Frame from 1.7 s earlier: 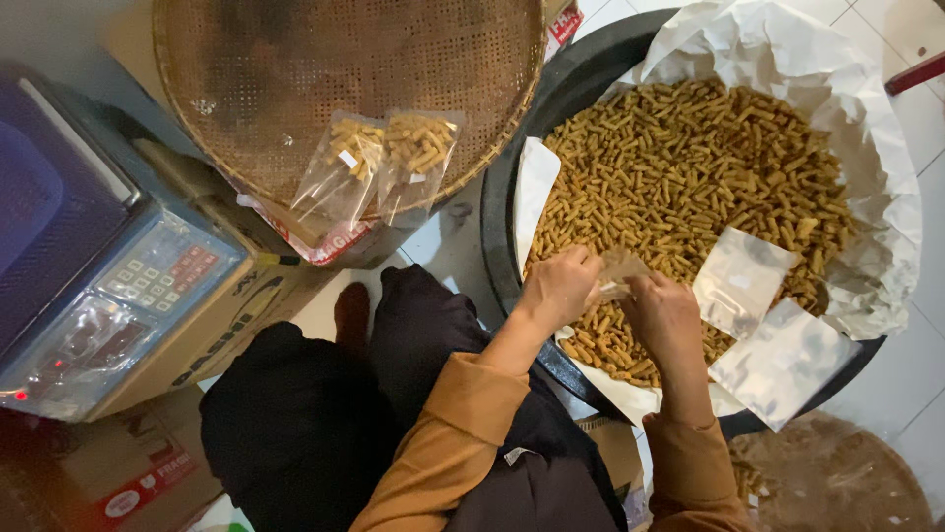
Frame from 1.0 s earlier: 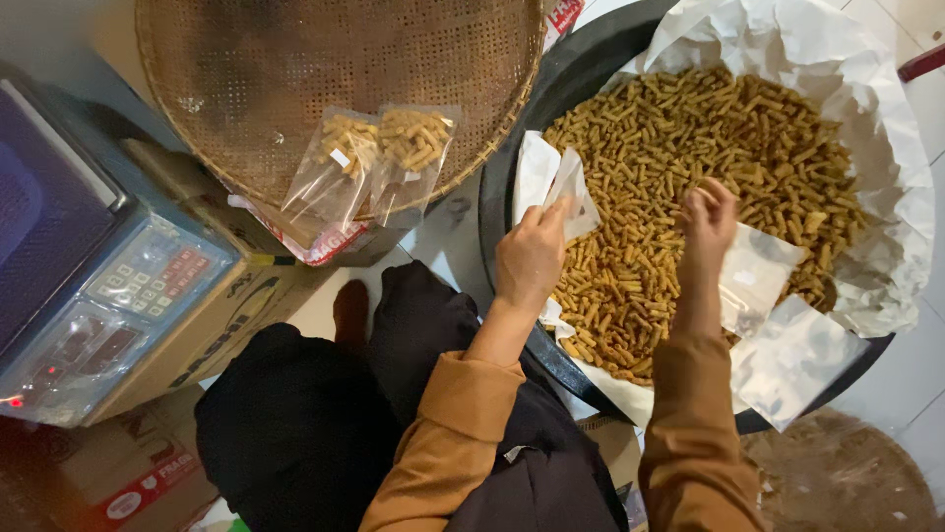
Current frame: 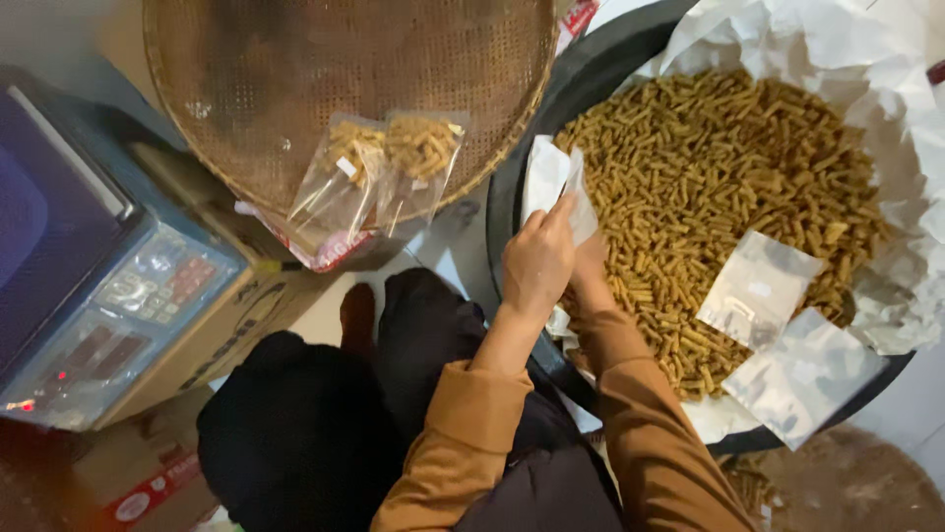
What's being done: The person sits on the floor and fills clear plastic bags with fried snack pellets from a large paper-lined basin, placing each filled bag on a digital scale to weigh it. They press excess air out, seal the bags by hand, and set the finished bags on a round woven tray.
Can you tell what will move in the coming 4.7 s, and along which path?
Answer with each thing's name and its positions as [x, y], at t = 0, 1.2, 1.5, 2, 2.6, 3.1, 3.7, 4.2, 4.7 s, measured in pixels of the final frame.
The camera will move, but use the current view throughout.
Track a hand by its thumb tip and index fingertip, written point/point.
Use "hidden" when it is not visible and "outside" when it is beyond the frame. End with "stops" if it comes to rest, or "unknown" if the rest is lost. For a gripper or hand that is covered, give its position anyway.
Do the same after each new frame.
clear plastic bag: [577, 199] [605, 237] [613, 243] [593, 224] [586, 232] [599, 236] [601, 232] [598, 226] [594, 227]
left hand: [561, 222]/[569, 195] [587, 229]/[585, 224] [590, 226]/[584, 226] [570, 212]/[574, 194] [567, 220]/[577, 194] [578, 222]/[590, 198] [576, 219]/[588, 194] [575, 211]/[586, 184] [569, 215]/[579, 186]
right hand: [544, 225]/[553, 197] [654, 216]/[656, 208] [664, 215]/[659, 207] [585, 209]/[623, 184] [602, 223]/[602, 220] [727, 213]/[705, 206] [682, 222]/[659, 228] [549, 260]/[572, 225] [620, 250]/[625, 249]

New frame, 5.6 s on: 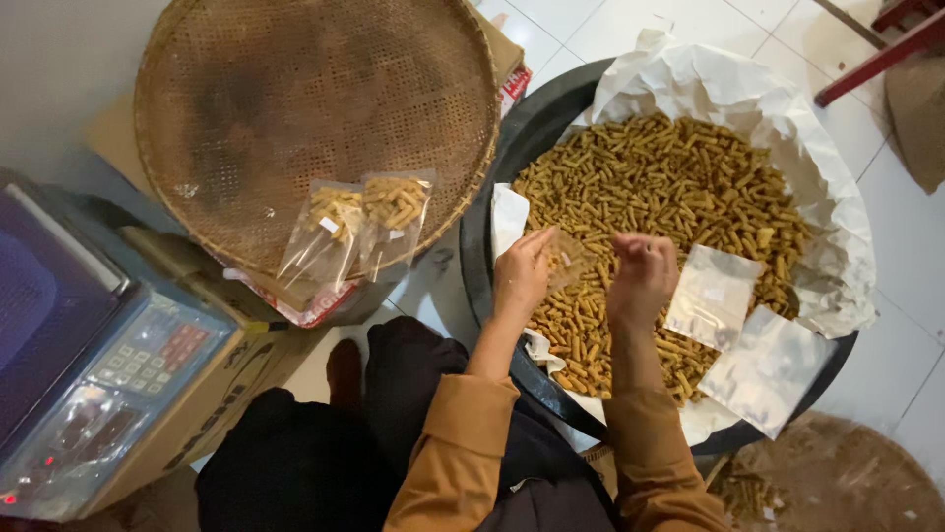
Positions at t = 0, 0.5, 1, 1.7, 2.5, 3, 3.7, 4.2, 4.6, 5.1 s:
clear plastic bag: [564, 260] [332, 157] [256, 228] stops
clear plastic bag: [712, 296] [712, 296] [712, 296] [705, 293] [576, 293] [579, 322] [575, 291] [586, 294] [572, 303] [559, 248]
left hand: [544, 250]/[551, 225] [292, 199]/[273, 157] [254, 265]/[219, 250] [523, 250]/[520, 236] [545, 250]/[534, 230] [563, 267]/[562, 262] [587, 287]/[555, 283] [586, 284]/[567, 285] [562, 284]/[559, 286] [534, 246]/[540, 234]
right hand: [641, 244]/[633, 250] [657, 307]/[648, 317] [687, 297]/[728, 295] [716, 288]/[730, 293] [614, 298]/[605, 296] [611, 306]/[604, 307] [596, 306]/[603, 275] [598, 301]/[600, 287] [575, 334]/[573, 313] [556, 303]/[553, 268]

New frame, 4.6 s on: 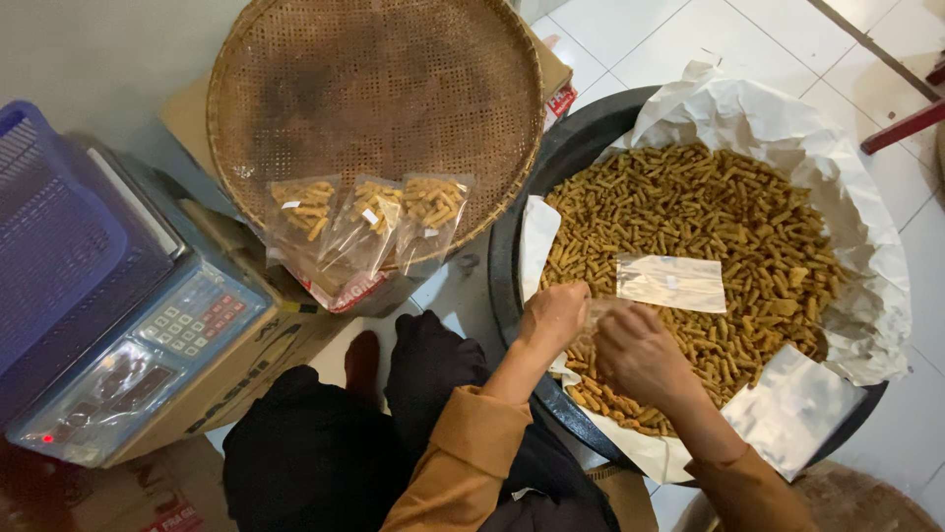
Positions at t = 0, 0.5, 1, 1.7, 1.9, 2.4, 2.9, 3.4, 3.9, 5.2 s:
clear plastic bag: [598, 319] [588, 265] [567, 232] [589, 250] [590, 260] [603, 272] [604, 284] [603, 280] [604, 271] [594, 271]
left hand: [587, 302]/[583, 304] [563, 261]/[570, 250] [547, 241]/[556, 215] [575, 254]/[582, 233] [576, 264]/[582, 240] [594, 290]/[593, 275] [592, 284]/[593, 278] [588, 269]/[587, 259] [580, 272]/[595, 252] [574, 265]/[589, 244]
right hand: [595, 353]/[595, 331] [580, 319]/[581, 285] [573, 229]/[593, 212] [568, 327]/[576, 314] [607, 308]/[604, 308] [694, 271]/[664, 264] [672, 283]/[638, 263] [654, 301]/[668, 298] [574, 331]/[583, 307] [686, 272]/[680, 273]

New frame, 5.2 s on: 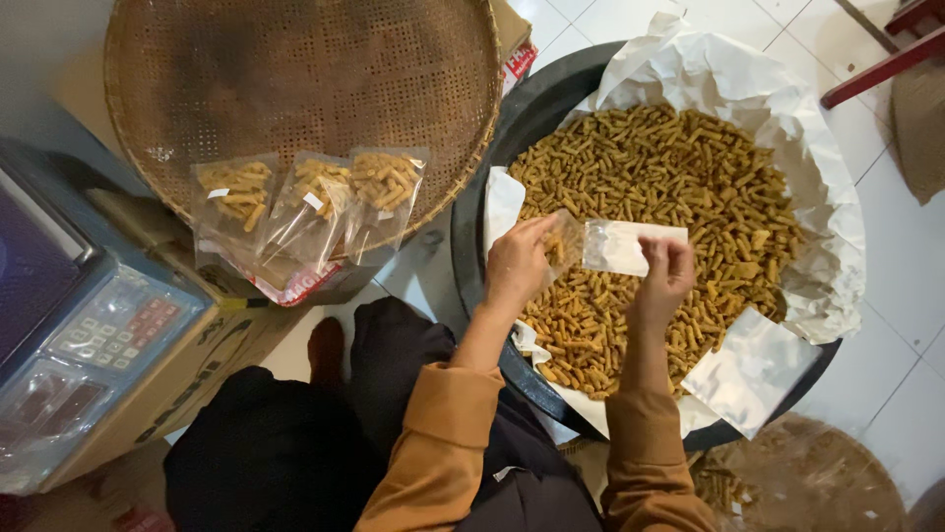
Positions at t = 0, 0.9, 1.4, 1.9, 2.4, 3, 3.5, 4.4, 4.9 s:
clear plastic bag: [560, 244] [558, 243] [565, 247] [561, 238] [522, 168] [249, 163] [260, 174] stops
clear plastic bag: [633, 248] [633, 248] [633, 248] [633, 248] [633, 248] [633, 248] [633, 248] [584, 281] [588, 285]
left hand: [539, 238]/[553, 215] [536, 238]/[553, 211] [542, 242]/[563, 215] [541, 234]/[557, 206] [476, 174]/[493, 135] [247, 184]/[216, 156] [479, 234]/[463, 212] [525, 218]/[535, 223] [572, 263]/[563, 253]
right hand: [652, 239]/[646, 241] [597, 272]/[599, 275] [651, 215]/[624, 221] [626, 265]/[627, 266] [569, 306]/[584, 292] [600, 292]/[613, 282] [588, 263]/[598, 245] [597, 315]/[592, 310] [620, 341]/[613, 332]

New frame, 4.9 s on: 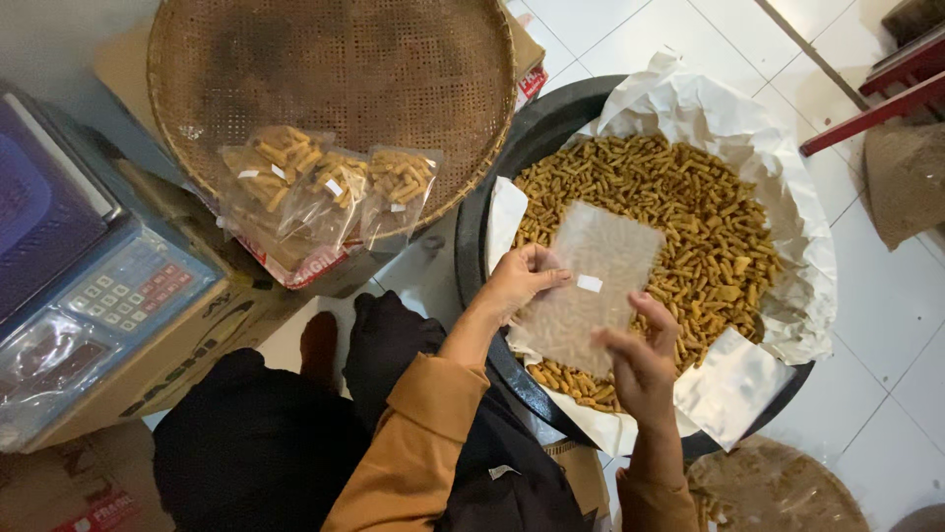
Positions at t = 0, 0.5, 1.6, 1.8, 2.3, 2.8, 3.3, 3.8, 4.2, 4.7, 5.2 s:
clear plastic bag: [586, 285] [578, 292] [574, 316] [580, 332] [565, 335] [517, 294] [531, 271] [556, 262] [549, 245] [540, 235] [543, 225]
left hand: [569, 272]/[562, 262] [569, 274]/[573, 268] [587, 295]/[590, 290] [603, 321]/[602, 306] [616, 325]/[592, 323] [610, 316]/[582, 298] [611, 316]/[586, 293] [585, 300]/[588, 286] [579, 293]/[580, 285] [566, 282]/[568, 278] [551, 263]/[556, 244]
right hand: [611, 343]/[606, 334] [636, 311]/[633, 302] [631, 274]/[646, 264] [641, 291]/[656, 283] [637, 281]/[647, 273] [658, 280]/[668, 266] [628, 300]/[639, 285] [621, 300]/[647, 291] [590, 302]/[600, 293] [559, 327]/[568, 295] [632, 284]/[639, 274]

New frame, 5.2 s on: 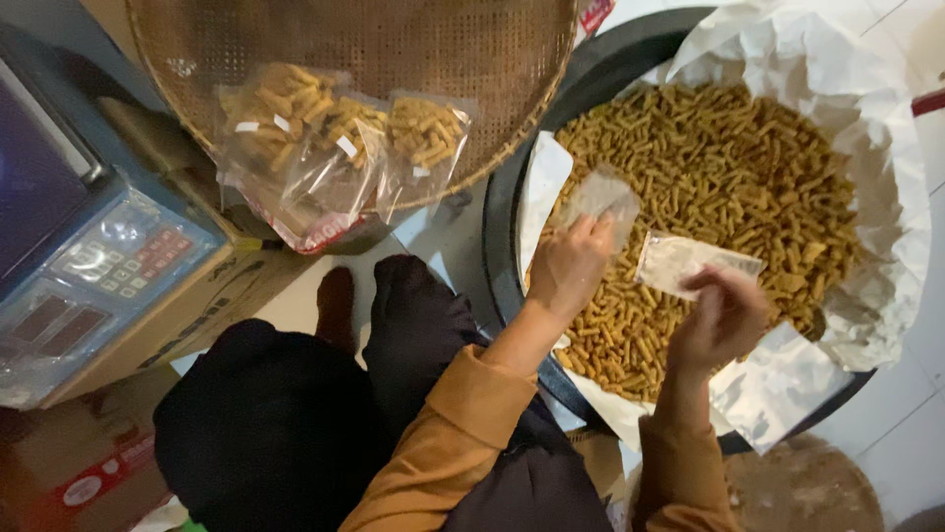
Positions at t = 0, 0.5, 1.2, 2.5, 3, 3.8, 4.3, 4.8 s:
clear plastic bag: [600, 208] [599, 204] [604, 201] [622, 218] [592, 231] [594, 244] [596, 244] [604, 240]
clear plastic bag: [697, 267] [697, 267] [697, 267] hidden hidden [897, 394] [922, 345] [892, 310]
left hand: [596, 240]/[605, 218] [598, 241]/[605, 218] [596, 241]/[608, 215] [606, 251]/[622, 226] [577, 251]/[588, 234] [575, 263]/[587, 243] [575, 263]/[590, 243] [578, 263]/[596, 245]
right hand: [693, 277]/[703, 267] [573, 280]/[605, 253] [675, 248]/[715, 246] [882, 406]/[886, 389] [863, 457]/[870, 441] [849, 402]/[856, 393] [886, 356]/[881, 352] [864, 330]/[868, 305]

